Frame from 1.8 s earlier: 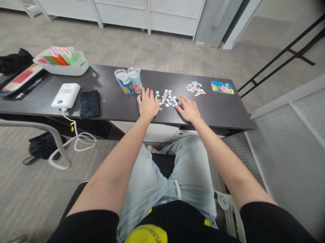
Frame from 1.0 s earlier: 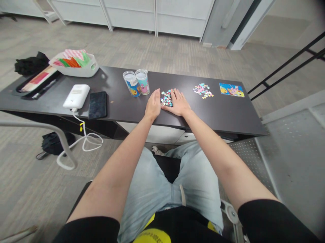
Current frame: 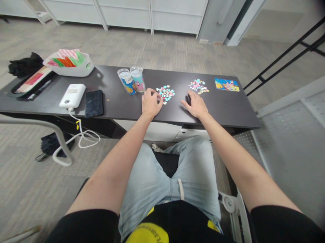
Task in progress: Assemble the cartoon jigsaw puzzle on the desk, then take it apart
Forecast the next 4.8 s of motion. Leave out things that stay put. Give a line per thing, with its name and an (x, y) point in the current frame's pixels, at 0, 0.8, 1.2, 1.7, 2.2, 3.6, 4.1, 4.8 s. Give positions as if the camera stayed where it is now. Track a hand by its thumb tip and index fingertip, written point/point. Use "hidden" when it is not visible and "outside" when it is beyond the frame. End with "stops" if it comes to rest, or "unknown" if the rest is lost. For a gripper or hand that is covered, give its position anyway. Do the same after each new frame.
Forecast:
white puzzle piece: (165, 103) (169, 107) (172, 108) stops
green and orange puzzle piece: hidden hidden hidden hidden hidden (154, 102) (155, 104) (161, 109)
left hand: (160, 100)/(160, 99) (166, 108)/(167, 106) (169, 112)/(169, 111) (171, 109)/(171, 109) (156, 101)/(156, 96) (147, 101)/(150, 98) (151, 100)/(151, 103) (161, 112)/(161, 111)
right hand: (181, 102)/(188, 92) (178, 106)/(182, 95) (178, 106)/(182, 96) (178, 106)/(181, 96) (174, 103)/(173, 95) (176, 103)/(177, 95) stops

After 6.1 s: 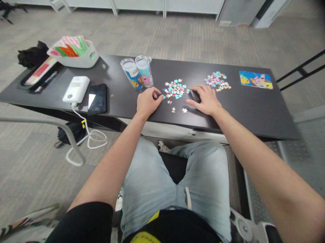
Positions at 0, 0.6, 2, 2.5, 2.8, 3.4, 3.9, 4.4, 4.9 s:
pink and yellow puzzle piece: (170, 102) (168, 101) hidden (181, 107) (181, 111) stops
left hand: (159, 98)/(159, 95) (167, 100)/(166, 96) (176, 108)/(178, 107) (178, 112)/(181, 109) (178, 114)/(181, 115) (179, 114)/(179, 100) (179, 114)/(174, 96) (179, 112)/(175, 95) (178, 113)/(175, 99)
right hand: (187, 101)/(189, 91) (186, 101)/(188, 91) (185, 103)/(188, 92) (183, 109)/(187, 91) (185, 110)/(186, 91) (187, 103)/(188, 90) (186, 103)/(186, 89) (181, 107)/(179, 97) (186, 100)/(184, 95)

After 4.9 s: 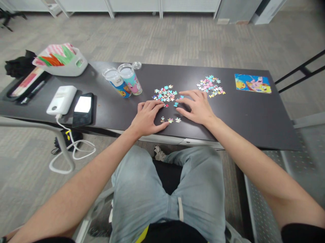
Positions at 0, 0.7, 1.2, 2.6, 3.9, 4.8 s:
red puzzle piece: (167, 106) (165, 110) (166, 111) (166, 111) (156, 119) (156, 119)
left hand: (168, 123)/(165, 107) (165, 125)/(167, 108) (165, 124)/(167, 110) (161, 117)/(159, 105) (154, 120)/(153, 108) (157, 115)/(152, 100)

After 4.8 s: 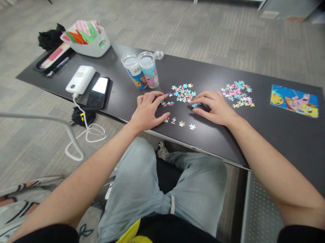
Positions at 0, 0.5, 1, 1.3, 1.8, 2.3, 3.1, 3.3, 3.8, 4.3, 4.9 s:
dark blue puzzle piece: hidden hidden hidden hidden hidden (181, 109) (174, 109) (174, 111) (168, 113) (166, 116) (165, 117)
left hand: (168, 114)/(167, 97) (174, 116)/(169, 96) (174, 120)/(171, 97) (175, 117)/(167, 94) (172, 118)/(174, 102) (168, 116)/(171, 98) (167, 108)/(172, 103) (167, 112)/(174, 111) (165, 112)/(165, 110) (165, 117)/(164, 114) (168, 115)/(165, 111)
right hand: (193, 110)/(188, 106) (195, 109)/(191, 107) (192, 109)/(187, 100) (194, 106)/(190, 100) (188, 109)/(185, 102) (182, 112)/(179, 108) (175, 106)/(179, 108) (170, 114)/(176, 109) (173, 113)/(175, 106) (171, 115)/(174, 107) (172, 102)/(178, 98)

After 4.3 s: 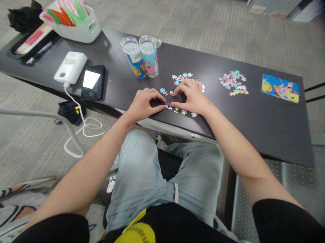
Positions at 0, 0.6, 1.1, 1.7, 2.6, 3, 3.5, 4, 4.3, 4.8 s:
pale green puzzle piece: hidden hidden hidden hidden (179, 91) (176, 98) (174, 108) stops
left hand: (166, 107)/(164, 104) (169, 104)/(165, 101) (169, 102)/(163, 102) (171, 78)/(173, 76) (185, 94)/(171, 95) (179, 100)/(169, 102) (168, 107)/(168, 104) stops
right hand: (171, 105)/(174, 97) (173, 91)/(178, 87) (194, 77)/(195, 77) (196, 77)/(195, 79) (176, 92)/(179, 95) (173, 101)/(178, 102) (175, 108)/(178, 108) (172, 109)/(177, 107) (171, 109)/(177, 106) (173, 116)/(179, 108)

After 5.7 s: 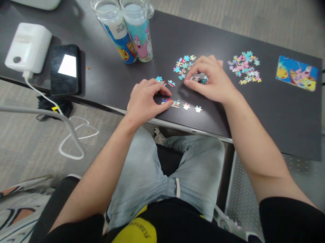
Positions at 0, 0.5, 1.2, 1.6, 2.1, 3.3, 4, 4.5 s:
left hand: (169, 103)/(168, 98) (168, 100)/(167, 96) (171, 98)/(167, 96) (172, 99)/(166, 92) (169, 98)/(165, 89) (173, 73)/(178, 74) (176, 92)/(177, 90) (182, 104)/(182, 101)
right hand: (180, 86)/(186, 83) (198, 65)/(199, 67) (185, 76)/(183, 73) (181, 80)/(179, 73) (181, 80)/(178, 80) (183, 72)/(183, 72) (182, 84)/(181, 82) (188, 95)/(190, 89)

